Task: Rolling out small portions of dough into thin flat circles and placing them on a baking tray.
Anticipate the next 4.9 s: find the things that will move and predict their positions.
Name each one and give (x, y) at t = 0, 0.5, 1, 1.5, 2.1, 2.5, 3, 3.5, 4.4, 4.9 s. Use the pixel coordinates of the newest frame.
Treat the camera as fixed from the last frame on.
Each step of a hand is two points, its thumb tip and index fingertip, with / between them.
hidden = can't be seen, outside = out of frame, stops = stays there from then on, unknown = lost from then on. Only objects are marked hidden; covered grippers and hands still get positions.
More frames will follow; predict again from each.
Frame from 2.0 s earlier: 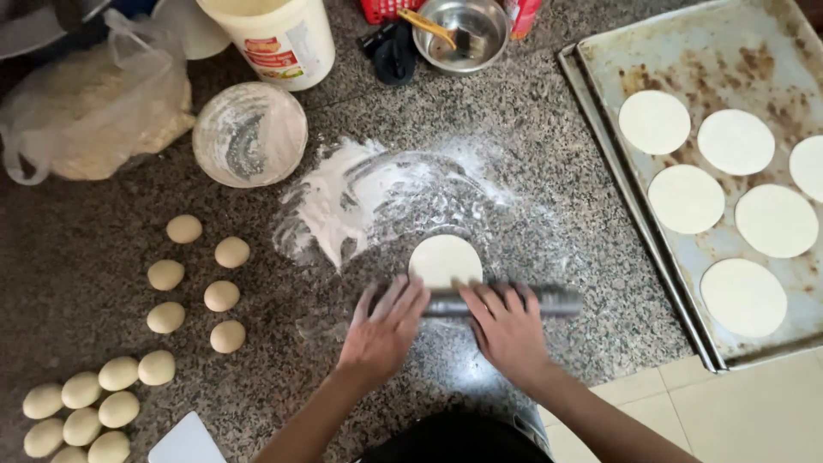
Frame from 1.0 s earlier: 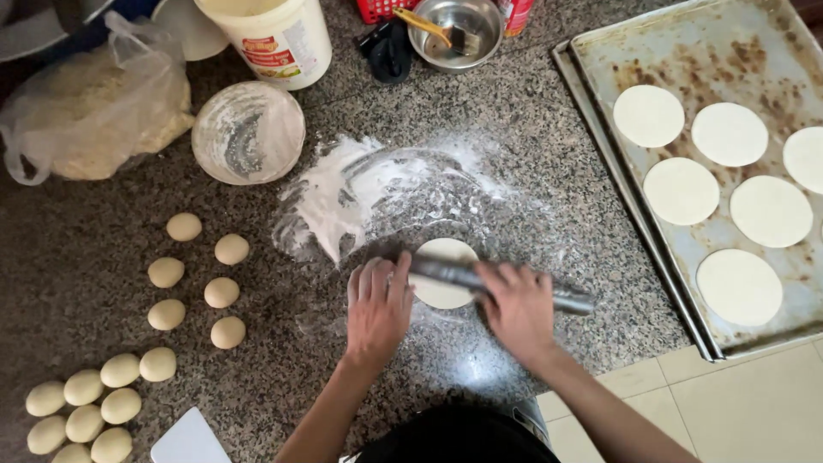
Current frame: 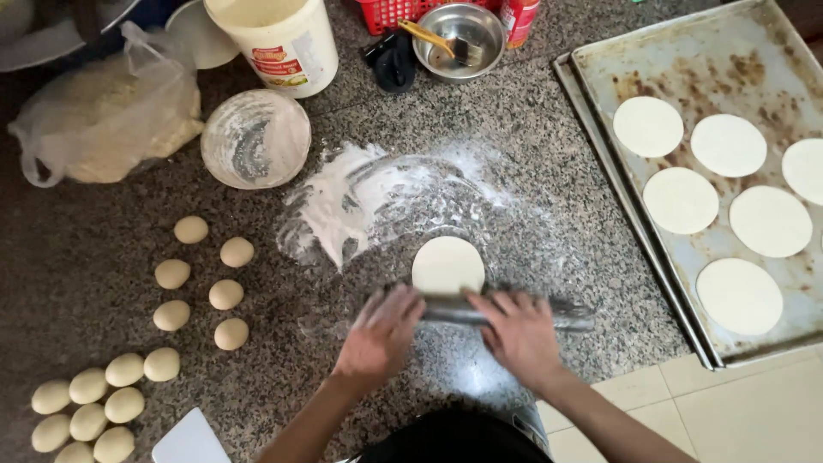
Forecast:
dark rolling pin: (478, 311) (542, 251) (467, 295) (454, 253) (458, 274) (507, 280) (547, 248) (466, 301) (457, 252) (506, 277)
flat dough circle: (447, 270) (459, 279) (440, 266) (440, 266) (440, 266) (440, 266) (478, 280) (446, 266) stops
left hand: (409, 327)/(422, 304) (477, 271)/(461, 265) (414, 293)/(404, 263) (409, 202)/(394, 175) (418, 268)/(412, 230) (415, 281)/(407, 246) (481, 273)/(474, 270) (415, 310)/(405, 278) (422, 206)/(403, 170) (417, 283)/(412, 246)
right hand: (477, 330)/(466, 297) (534, 270)/(553, 240) (467, 311)/(461, 283) (446, 206)/(466, 173) (441, 265)/(459, 222) (503, 299)/(506, 269) (536, 267)/(552, 236) (463, 316)/(455, 280) (448, 207)/(476, 168) (501, 293)/(506, 264)

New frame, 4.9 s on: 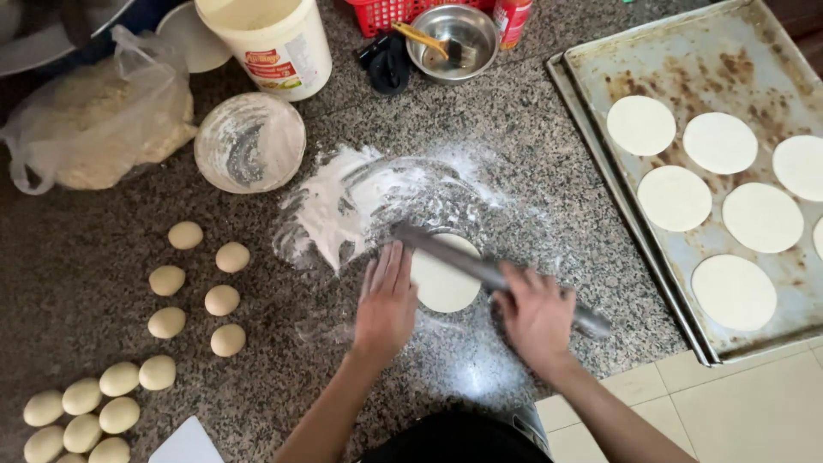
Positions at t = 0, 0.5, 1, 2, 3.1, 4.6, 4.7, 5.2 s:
dark rolling pin: (502, 279) (556, 244) (462, 301) (459, 274) (511, 250) (473, 314) (494, 293) (560, 255)
flat dough circle: (445, 273) (477, 275) (446, 269) (446, 269) (446, 269) (446, 269) (446, 269) (466, 290)
left hand: (413, 287)/(407, 250) (480, 272)/(474, 269) (419, 301)/(405, 270) (427, 264)/(417, 232) (411, 285)/(400, 250) (411, 342)/(432, 313) (418, 303)/(417, 268) (483, 283)/(467, 278)
right hand: (496, 296)/(501, 266) (541, 262)/(560, 234) (456, 312)/(457, 277) (444, 258)/(467, 212) (507, 269)/(519, 241) (479, 329)/(461, 295) (493, 303)/(492, 277) (544, 271)/(566, 244)

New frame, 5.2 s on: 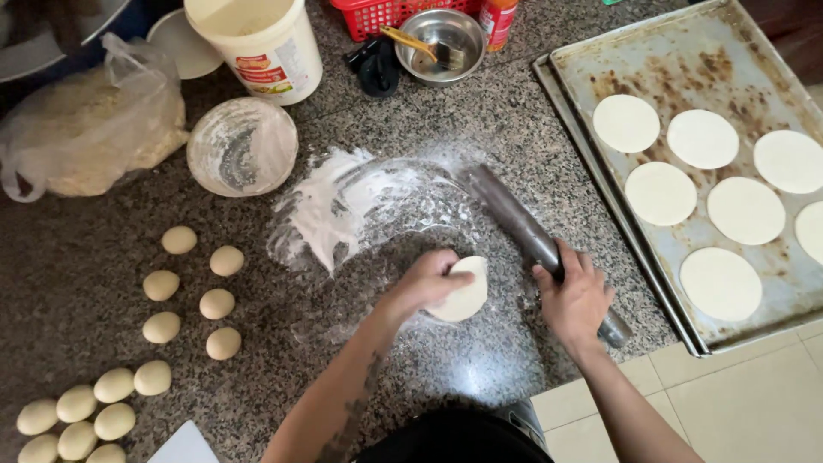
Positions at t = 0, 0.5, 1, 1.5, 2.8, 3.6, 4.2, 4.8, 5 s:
dark rolling pin: (550, 255) (462, 305) (455, 269) (511, 266) (445, 260) (452, 281) (379, 238) stops
flat dough circle: (458, 288) (433, 263) (433, 263) (433, 263) (433, 263) (433, 263) (436, 271) (466, 280) (496, 263)
left hand: (475, 281)/(460, 277) (414, 306)/(403, 278) (414, 234)/(401, 208) (421, 278)/(404, 244) (404, 210)/(380, 179) (428, 287)/(414, 249) (372, 276)/(358, 246) (463, 270)/(459, 265) (509, 281)/(508, 279)
right hand: (535, 270)/(557, 244) (459, 320)/(455, 290) (448, 237)/(465, 203) (505, 284)/(517, 256) (440, 214)/(453, 187) (454, 267)/(462, 231) (444, 243)/(445, 230) (486, 259)/(488, 253) (515, 264)/(494, 256)

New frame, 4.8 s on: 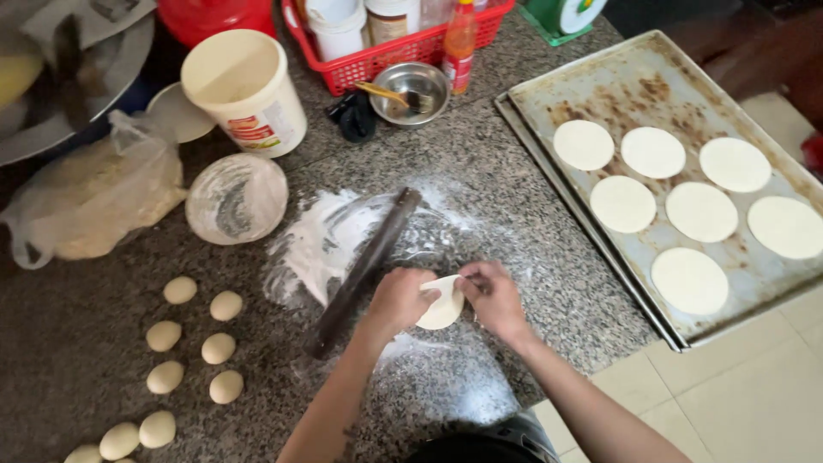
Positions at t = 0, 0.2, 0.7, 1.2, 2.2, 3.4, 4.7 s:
dark rolling pin: (365, 271) (365, 271) (365, 271) (365, 271) hidden (357, 281) (444, 256)
flat dough circle: (440, 301) (461, 282) (552, 259) (621, 185) (650, 103) (660, 112) (660, 112)
small dough portion: (226, 387) (226, 387) (226, 387) (226, 387) (226, 387) (226, 387) (290, 328)
left hand: (440, 294)/(436, 289) (482, 298)/(481, 296) (554, 237)/(539, 238) (613, 166)/(603, 166) (634, 95)/(632, 83) (386, 267)/(368, 247) (282, 320)/(286, 310)
right hand: (459, 279)/(460, 274) (484, 280)/(466, 275) (584, 208)/(540, 227) (635, 172)/(617, 178) (683, 98)/(681, 113) (481, 218)/(472, 203) (429, 282)/(439, 257)

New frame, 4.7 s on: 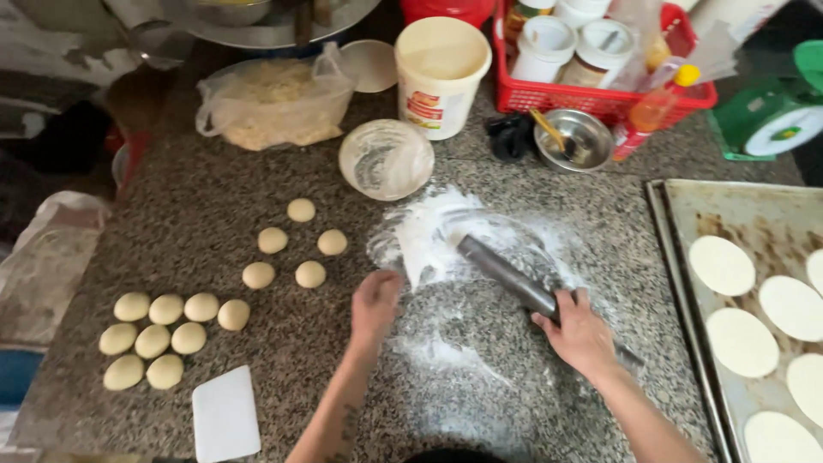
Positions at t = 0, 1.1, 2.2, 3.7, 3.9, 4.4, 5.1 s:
dark rolling pin: (547, 302) (575, 338) (575, 329) (579, 340) (578, 336) (577, 334) (535, 333)
small dough portion: (385, 291) (519, 313) (506, 314) (512, 326) (501, 333) (506, 331) (512, 329)
left hand: (396, 282)/(399, 275) (527, 341)/(532, 327) (515, 302)/(517, 308) (538, 296)/(524, 278) (501, 347)/(504, 326) (551, 318)/(542, 286) (527, 299)/(523, 268)
right hand: (535, 320)/(554, 302) (574, 339)/(603, 343) (581, 338)/(609, 341) (576, 335)/(608, 341) (578, 334)/(608, 341) (577, 332)/(607, 337) (542, 339)/(561, 328)

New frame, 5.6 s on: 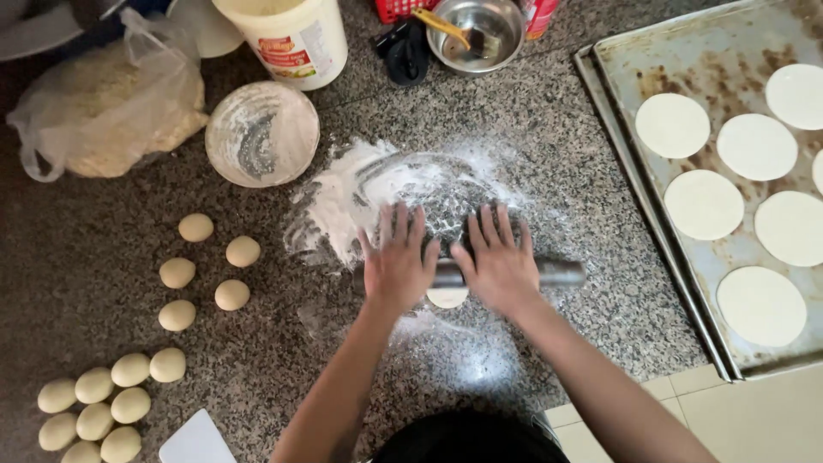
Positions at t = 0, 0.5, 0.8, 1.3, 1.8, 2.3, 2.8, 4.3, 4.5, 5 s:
dark rolling pin: (469, 274) (480, 309) (532, 258) (535, 261) (486, 301) (477, 250) (509, 303) (481, 260) (486, 289) (561, 266)
small dough portion: (446, 286) (446, 286) (450, 288) (424, 276) (454, 279) (454, 279) (454, 279) (454, 279) (454, 279) (461, 279)
left hand: (440, 240)/(422, 209) (433, 332)/(439, 300) (455, 286)/(450, 252) (446, 291)/(439, 273) (434, 300)/(424, 271) (428, 190)/(415, 157) (424, 309)/(429, 278) (440, 224)/(431, 193) (444, 298)/(438, 261) (466, 271)/(458, 240)
right hand: (449, 247)/(470, 220) (486, 325)/(464, 290) (518, 274)/(531, 243) (521, 275)/(534, 244) (474, 319)/(473, 290) (461, 203)/(488, 163) (500, 319)/(493, 287) (463, 235)/(491, 188) (464, 303)/(484, 256) (547, 282)/(565, 250)

